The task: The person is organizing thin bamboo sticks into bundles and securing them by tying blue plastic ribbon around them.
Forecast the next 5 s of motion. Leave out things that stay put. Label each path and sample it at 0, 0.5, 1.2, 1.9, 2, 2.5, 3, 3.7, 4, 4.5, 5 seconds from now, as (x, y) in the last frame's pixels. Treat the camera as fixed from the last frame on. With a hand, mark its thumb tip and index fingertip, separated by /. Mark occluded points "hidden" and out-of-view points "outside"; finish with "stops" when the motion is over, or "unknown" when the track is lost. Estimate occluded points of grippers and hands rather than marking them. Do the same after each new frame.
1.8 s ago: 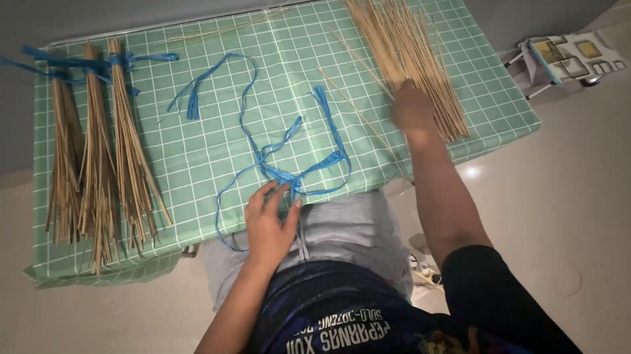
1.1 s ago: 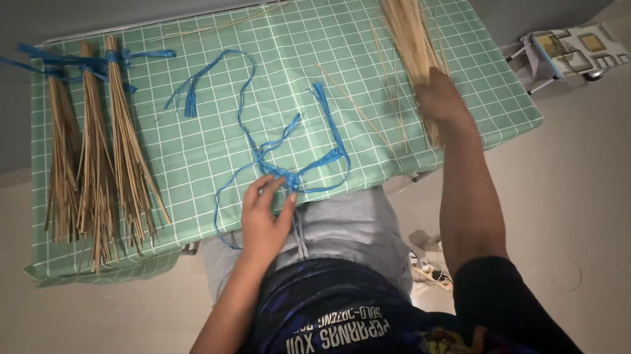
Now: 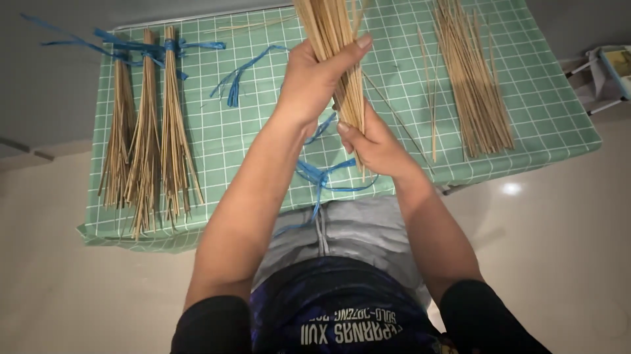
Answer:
bundle of thin bamboo sticks: (333, 44) (317, 31) (353, 54) (344, 59) (345, 58) (346, 63) (344, 58) (337, 58) (328, 57) (299, 56) (275, 62)
left hand: (361, 44)/(353, 49) (339, 7)/(346, 14) (382, 81)/(380, 61) (370, 87)/(372, 79) (373, 91)/(372, 79) (373, 89)/(369, 81) (367, 98)/(362, 93) (355, 102)/(356, 95) (357, 88)/(354, 92) (331, 69)/(330, 87) (275, 88)/(231, 71)
right hand: (342, 127)/(339, 92) (332, 121)/(360, 92) (317, 123)/(318, 114) (313, 133)/(313, 119) (311, 134)/(312, 120) (317, 134)/(318, 117) (316, 133)/(317, 112) (315, 129)/(318, 105) (314, 135)/(317, 109) (315, 147)/(318, 128) (335, 144)/(326, 141)

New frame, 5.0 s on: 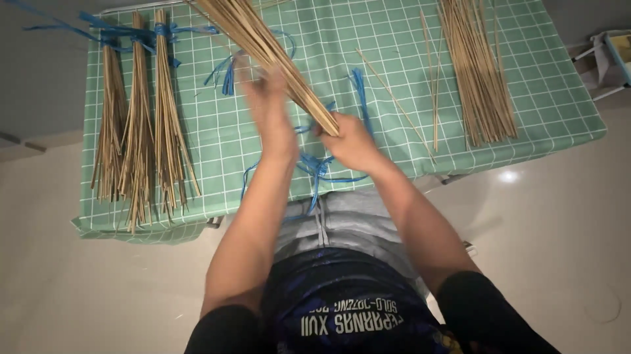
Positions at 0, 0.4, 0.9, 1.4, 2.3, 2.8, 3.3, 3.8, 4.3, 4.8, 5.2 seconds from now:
bundle of thin bamboo sticks: (266, 51) (176, 125) (182, 170) (185, 197) (209, 186) (207, 149) (112, 136) outside (113, 129) (180, 125) (144, 163)
long blue plastic ribbon: (291, 49) (291, 49) (291, 49) (278, 91) (277, 92) (272, 75) (260, 12) (167, 35) (251, 54) (289, 81) (283, 137)
shorter blue plastic ribbon: (246, 174) (246, 174) (246, 174) (246, 174) (246, 174) (244, 186) (262, 171) (278, 159) stops
left hand: (265, 79)/(219, 61) (313, 179)/(306, 146) (243, 132)/(235, 151) (224, 146)/(228, 162) (229, 131)/(234, 140) (198, 52)/(226, 33) outside/(45, 42) outside (99, 34)/(112, 37) (205, 74)/(205, 89) (204, 141)/(199, 155)
right hand: (329, 137)/(321, 134) (343, 151)/(342, 148) (341, 121)/(330, 74) (269, 118)/(275, 102) (270, 108)/(278, 95) (269, 53)/(246, 55) (339, 42)/(337, 31) (392, 22)/(383, 14) (556, 78)/(549, 88) outside outside

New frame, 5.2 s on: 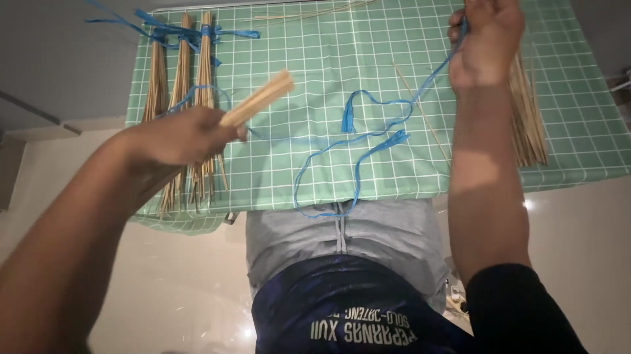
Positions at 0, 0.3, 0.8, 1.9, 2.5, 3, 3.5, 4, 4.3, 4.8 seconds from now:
bundle of thin bamboo sticks: (182, 152) (202, 160) (270, 154) (271, 158) (259, 146) (193, 181) (214, 182) (199, 166) (196, 173) (232, 173)
long blue plastic ribbon: (311, 141) (312, 146) (330, 156) (322, 185) (331, 124) (333, 139) (334, 145) (321, 119) (335, 152) (344, 150)
left hand: (240, 137)/(232, 150) (261, 145)/(247, 163) (314, 101)/(326, 77) (315, 111)/(325, 131) (308, 93)/(302, 124) (329, 180)/(305, 164) (337, 176)/(306, 158) (326, 141)/(296, 109) (336, 179)/(301, 157) (344, 170)/(296, 165)
right hand: outside (438, 20)/(441, 1) (342, 89)/(350, 46) (342, 116)/(338, 102) (340, 143)/(335, 129) (345, 116)/(337, 109) (337, 140)/(332, 146) (343, 159)/(336, 147) (363, 154)/(359, 148) (344, 154)/(345, 149)

